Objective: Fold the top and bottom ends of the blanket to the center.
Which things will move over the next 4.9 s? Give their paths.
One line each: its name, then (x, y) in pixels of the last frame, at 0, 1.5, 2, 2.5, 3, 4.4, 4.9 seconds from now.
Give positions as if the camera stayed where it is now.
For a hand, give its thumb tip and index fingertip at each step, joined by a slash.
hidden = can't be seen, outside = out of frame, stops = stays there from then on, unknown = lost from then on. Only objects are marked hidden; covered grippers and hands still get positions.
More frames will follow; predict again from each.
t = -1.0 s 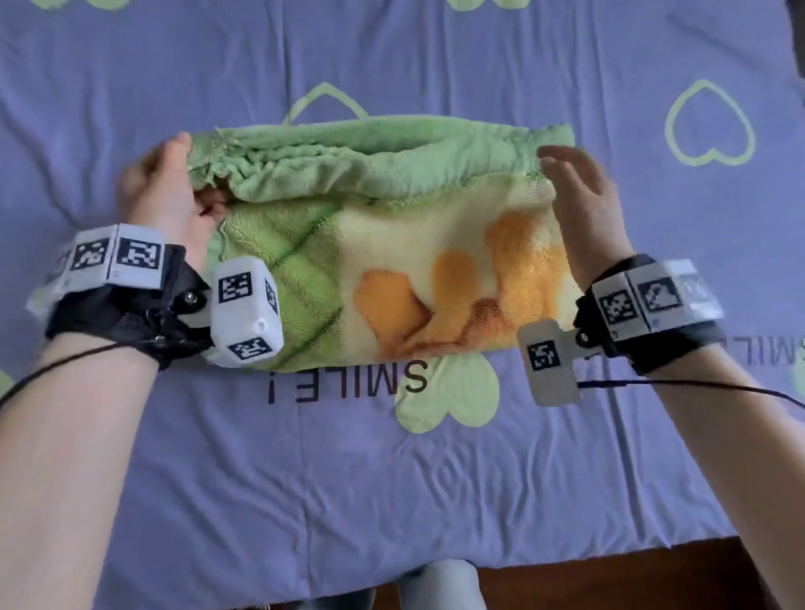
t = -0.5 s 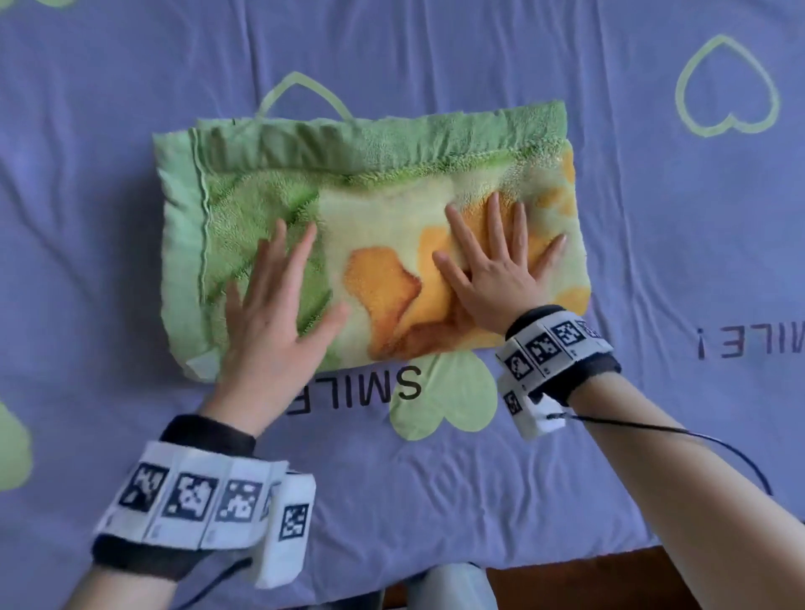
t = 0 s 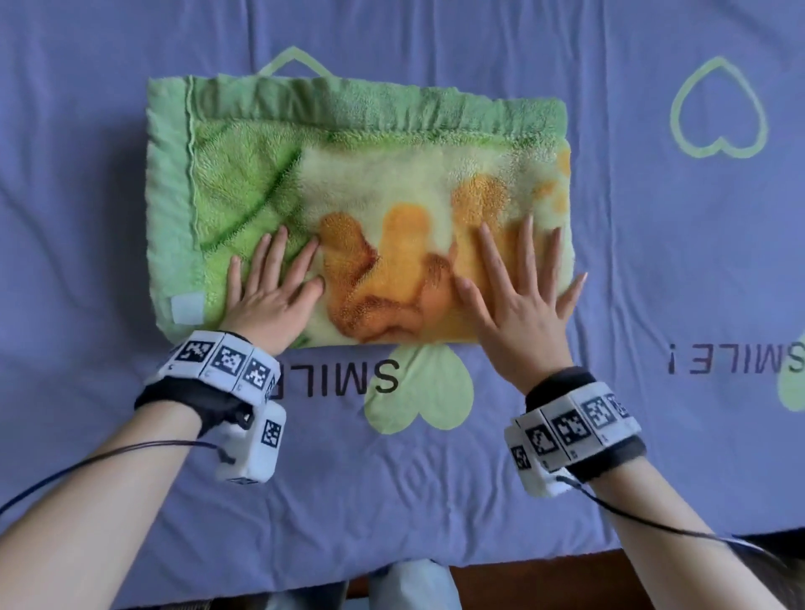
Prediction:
green and yellow fleece blanket: (358, 211) (357, 225) (366, 216) (366, 217) (377, 224) (687, 432) (702, 415)
left hand: (315, 279)/(308, 231) (214, 294)/(143, 252) (220, 242)/(195, 249) (218, 242)/(211, 264) (230, 264)/(232, 315) (581, 485)/(525, 474) (704, 494)/(727, 446)
right hand: (465, 279)/(487, 225) (494, 266)/(535, 229) (468, 260)/(534, 225) (465, 254)/(556, 227) (485, 246)/(552, 235) outside (796, 476)/outside

